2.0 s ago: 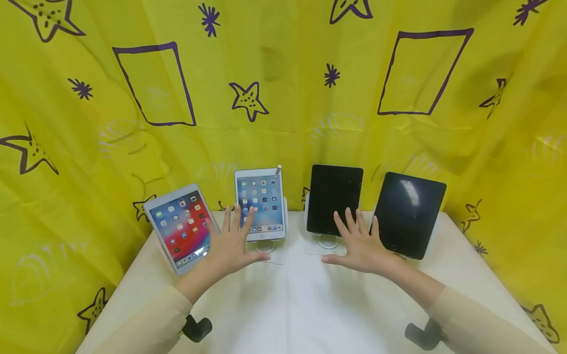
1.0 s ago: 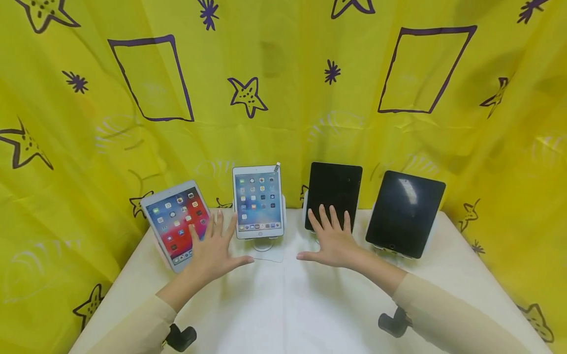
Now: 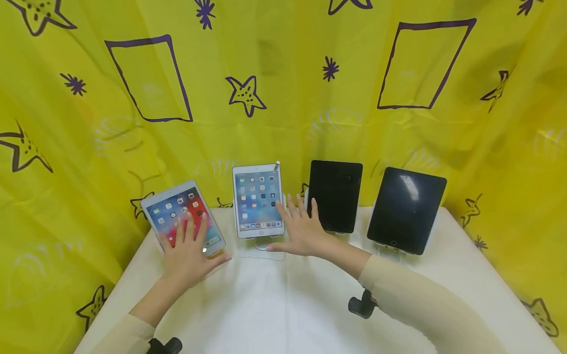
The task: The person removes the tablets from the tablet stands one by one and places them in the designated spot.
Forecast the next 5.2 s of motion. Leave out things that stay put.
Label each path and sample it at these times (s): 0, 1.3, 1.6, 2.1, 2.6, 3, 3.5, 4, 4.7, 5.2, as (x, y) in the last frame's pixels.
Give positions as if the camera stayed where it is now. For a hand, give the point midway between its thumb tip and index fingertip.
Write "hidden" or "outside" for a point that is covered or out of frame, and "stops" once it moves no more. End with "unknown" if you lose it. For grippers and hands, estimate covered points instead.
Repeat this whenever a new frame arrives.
left hand: (221, 237) (177, 236) (169, 237) (170, 239) (169, 238) (169, 242) (170, 244) (167, 250) (162, 251) (161, 248)
right hand: (276, 224) (237, 214) (228, 217) (212, 230) (208, 225) (210, 225) (212, 225) (216, 223) (211, 224) (216, 220)

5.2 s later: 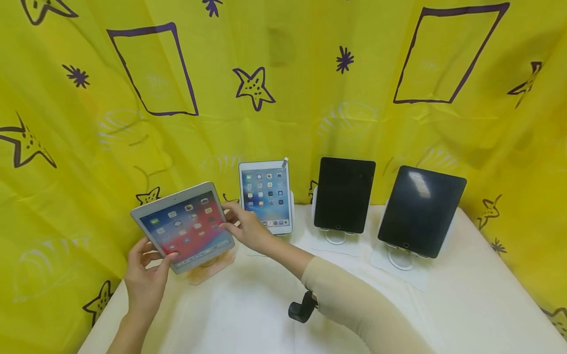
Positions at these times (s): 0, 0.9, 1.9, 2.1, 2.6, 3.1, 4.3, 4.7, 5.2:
white tablet with red and blue screen: (186, 229) (218, 247) (241, 297) (240, 304) (228, 301) (219, 299) stops
left hand: (167, 247) (194, 256) (222, 296) (221, 302) (210, 303) (201, 301) (206, 272) (218, 253) (239, 221)
right hand: (222, 219) (251, 244) (270, 293) (269, 299) (257, 299) (247, 297) (259, 265) (265, 246) (277, 218)

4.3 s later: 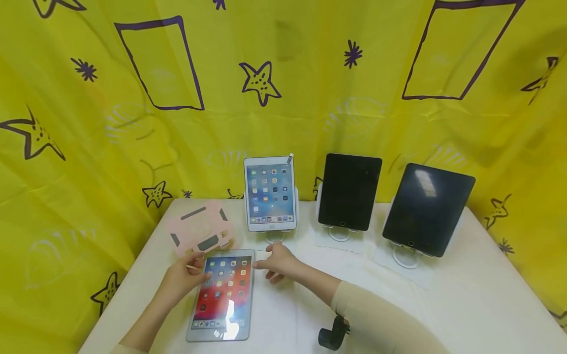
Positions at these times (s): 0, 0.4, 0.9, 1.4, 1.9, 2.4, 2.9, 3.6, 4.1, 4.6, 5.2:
white tablet with light blue screen: (270, 194) (270, 194) (270, 194) (270, 194) (269, 193) (270, 194) (269, 195) (270, 195) (273, 199) (277, 211) (282, 237)
left hand: (211, 266) (223, 248) (244, 216) (250, 196) (251, 193) (255, 194) (256, 195) (258, 197) (260, 200) (263, 210) (267, 234)
right hand: (263, 260) (269, 242) (282, 214) (293, 195) (293, 188) (290, 190) (290, 192) (293, 194) (296, 197) (302, 210) (308, 233)

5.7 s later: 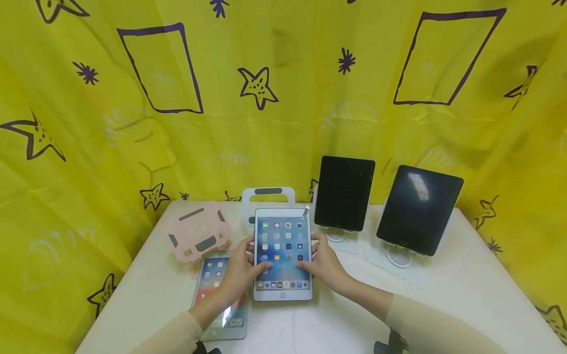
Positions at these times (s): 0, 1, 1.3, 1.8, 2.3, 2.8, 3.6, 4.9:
white tablet with light blue screen: (283, 254) (285, 283) (284, 287) (282, 288) (283, 288) (283, 290) stops
left hand: (267, 250) (267, 279) (267, 284) (264, 286) (266, 291) (265, 290) (265, 273) (287, 224)
right hand: (307, 251) (310, 278) (309, 284) (307, 284) (307, 284) (309, 289) (308, 280) (339, 227)

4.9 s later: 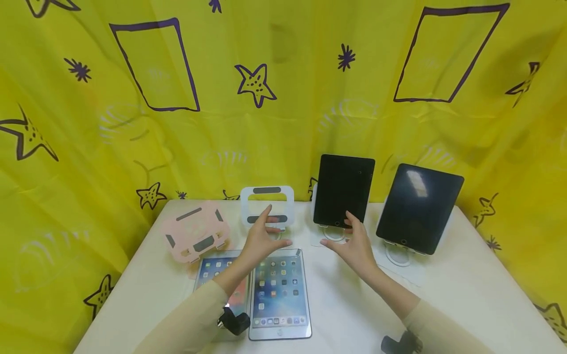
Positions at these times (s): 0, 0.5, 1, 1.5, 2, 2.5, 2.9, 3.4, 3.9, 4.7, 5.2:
black tablet with dark screen: (344, 192) (344, 192) (344, 192) (344, 192) (343, 193) (344, 194) (345, 195) (342, 196) (338, 204) (330, 232) (331, 248)
left hand: (286, 223) (302, 216) (310, 204) (314, 198) (326, 192) (328, 195) (327, 195) (325, 196) (323, 204) (316, 232) (317, 248)
right hand: (339, 226) (351, 215) (363, 207) (364, 203) (363, 198) (361, 200) (364, 201) (362, 201) (360, 206) (353, 234) (353, 250)

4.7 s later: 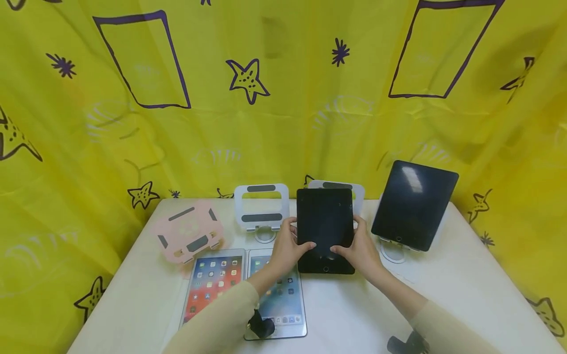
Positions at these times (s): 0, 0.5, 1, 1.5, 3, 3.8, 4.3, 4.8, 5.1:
black tablet with dark screen: (325, 231) (326, 247) (331, 262) (335, 279) (337, 292) stops
left hand: (311, 231) (312, 247) (313, 260) (316, 275) (316, 270) (332, 247) (342, 230) (354, 224) (362, 222)
right hand: (348, 232) (348, 248) (352, 263) (354, 278) (363, 278) (389, 253) (413, 243) (430, 232) (435, 225)

